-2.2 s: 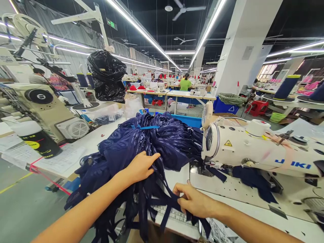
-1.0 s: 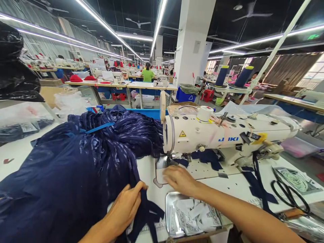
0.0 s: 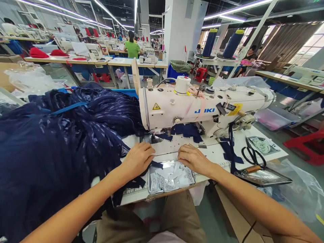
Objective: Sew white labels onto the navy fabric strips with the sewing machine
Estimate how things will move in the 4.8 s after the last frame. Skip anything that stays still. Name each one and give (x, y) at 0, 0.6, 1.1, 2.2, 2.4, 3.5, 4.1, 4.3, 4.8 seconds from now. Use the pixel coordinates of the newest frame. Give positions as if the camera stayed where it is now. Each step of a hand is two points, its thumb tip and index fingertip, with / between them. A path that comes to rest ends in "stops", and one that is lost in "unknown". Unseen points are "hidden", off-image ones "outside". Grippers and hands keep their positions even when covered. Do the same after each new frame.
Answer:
navy fabric strip: (156, 165) (156, 148) (149, 149) (146, 148) (148, 149) (152, 147) stops
white printed label: hidden hidden (164, 156) (148, 152) (148, 153) (150, 145) stops
left hand: (153, 155)/(154, 156) (150, 148)/(154, 149) (153, 150)/(149, 153) (152, 152)/(149, 154) (152, 152)/(150, 155) (148, 152)/(146, 154) (147, 151)/(146, 156) (147, 150)/(147, 154) (149, 151)/(149, 153)
right hand: (177, 160)/(178, 163) (170, 180)/(171, 179) (167, 159)/(167, 161) (152, 149)/(155, 151) (151, 150)/(155, 152) (161, 148)/(161, 150) (157, 145)/(157, 147) stops

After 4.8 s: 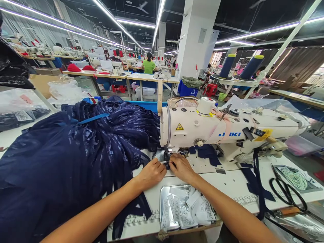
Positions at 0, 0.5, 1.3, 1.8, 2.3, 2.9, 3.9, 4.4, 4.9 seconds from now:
navy fabric strip: (167, 165) (167, 165) (167, 158) (167, 158) (167, 155) (160, 158) (165, 156) stops
white printed label: (164, 163) (164, 162) hidden hidden (162, 153) (161, 152) (161, 152) (170, 150) (170, 150)
left hand: (163, 169)/(162, 171) (164, 169)/(163, 171) (167, 169)/(168, 170) (166, 166)/(169, 166) (167, 163)/(168, 166) (149, 155)/(155, 153) (158, 166)/(167, 161) (157, 161)/(165, 157) (158, 157)/(158, 155)
right hand: (171, 163)/(169, 166) (171, 169)/(166, 168) (177, 163)/(168, 158) (178, 159)/(168, 156) (177, 157)/(168, 155) (170, 167)/(167, 160) (173, 163)/(167, 159) (171, 164)/(167, 156) (171, 160)/(172, 155)

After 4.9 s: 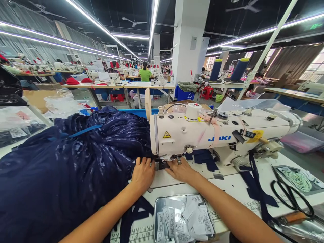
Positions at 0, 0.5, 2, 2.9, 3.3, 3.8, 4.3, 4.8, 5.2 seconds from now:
navy fabric strip: hidden hidden hidden hidden hidden hidden (161, 169) (158, 179) (155, 180)
left hand: (153, 167)/(154, 164) (154, 165)/(157, 163) (145, 181)/(146, 183) (119, 191)/(124, 191) (112, 192)/(125, 183) (122, 202)/(129, 205) (157, 171)/(159, 173) (162, 178)/(163, 179) (161, 177)/(158, 179)
right hand: (166, 169)/(168, 163) (177, 170)/(174, 173) (175, 168)/(177, 169) (175, 167)/(175, 165) (175, 168)/(174, 163) (182, 172)/(176, 167) (185, 194)/(186, 197) (168, 208)/(170, 209) (175, 185)/(172, 190)

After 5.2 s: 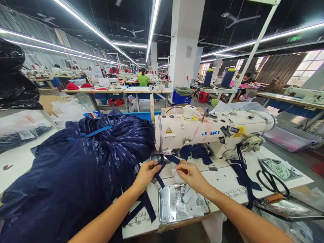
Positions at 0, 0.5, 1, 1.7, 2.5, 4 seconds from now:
white printed label: (176, 173) (159, 167) (159, 169) (162, 166) hidden hidden
small navy fabric scrap: hidden hidden hidden hidden (186, 151) (170, 171)
right hand: (176, 173)/(174, 176) (163, 165)/(162, 168) (162, 162)/(163, 164) (164, 162)/(165, 166) (189, 156)/(189, 160) (165, 165)/(163, 168)

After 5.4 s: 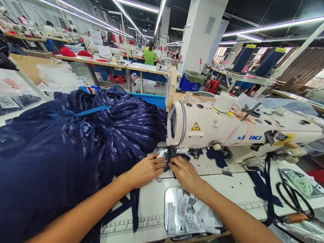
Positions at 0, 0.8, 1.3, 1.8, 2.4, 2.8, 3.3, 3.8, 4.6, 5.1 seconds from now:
navy fabric strip: (168, 163) (171, 158) (171, 156) (172, 155) (167, 155) (167, 151) (169, 152) (169, 154) stops
white printed label: hidden hidden hidden (165, 151) (172, 151) (172, 151) (174, 151) stops
left hand: (160, 171)/(163, 173) (170, 169)/(172, 170) (171, 166)/(173, 167) (172, 161)/(173, 164) (156, 158)/(166, 156) (162, 163)/(171, 159) (163, 169)/(170, 161) (160, 167)/(171, 160) (159, 158)/(170, 154) (162, 154)/(163, 152)
right hand: (174, 169)/(166, 166) (183, 163)/(171, 158) (183, 159)/(171, 155) (184, 157)/(172, 153) (176, 166)/(172, 159) (176, 163)/(170, 159) (179, 163)/(171, 162) (178, 164)/(171, 161) (174, 163)/(172, 154) (177, 165)/(178, 159)

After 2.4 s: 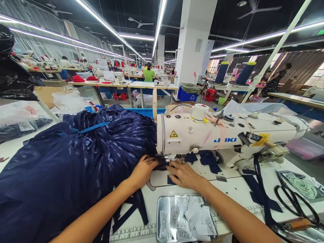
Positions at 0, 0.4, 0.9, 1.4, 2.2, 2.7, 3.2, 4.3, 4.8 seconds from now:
left hand: (151, 167)/(160, 165) (156, 172)/(165, 168) (157, 178)/(165, 169) (155, 176)/(165, 169) (153, 168)/(164, 163) (156, 164)/(158, 161) (157, 163)/(160, 161) (159, 159)/(160, 160) (152, 171)/(155, 169)
right hand: (169, 175)/(166, 168) (170, 171)/(164, 168) (172, 171)/(165, 171) (171, 172)/(165, 169) (168, 171)/(166, 163) (171, 173)/(172, 167) (179, 175)/(176, 177) (173, 176)/(170, 178) (182, 166)/(179, 169)

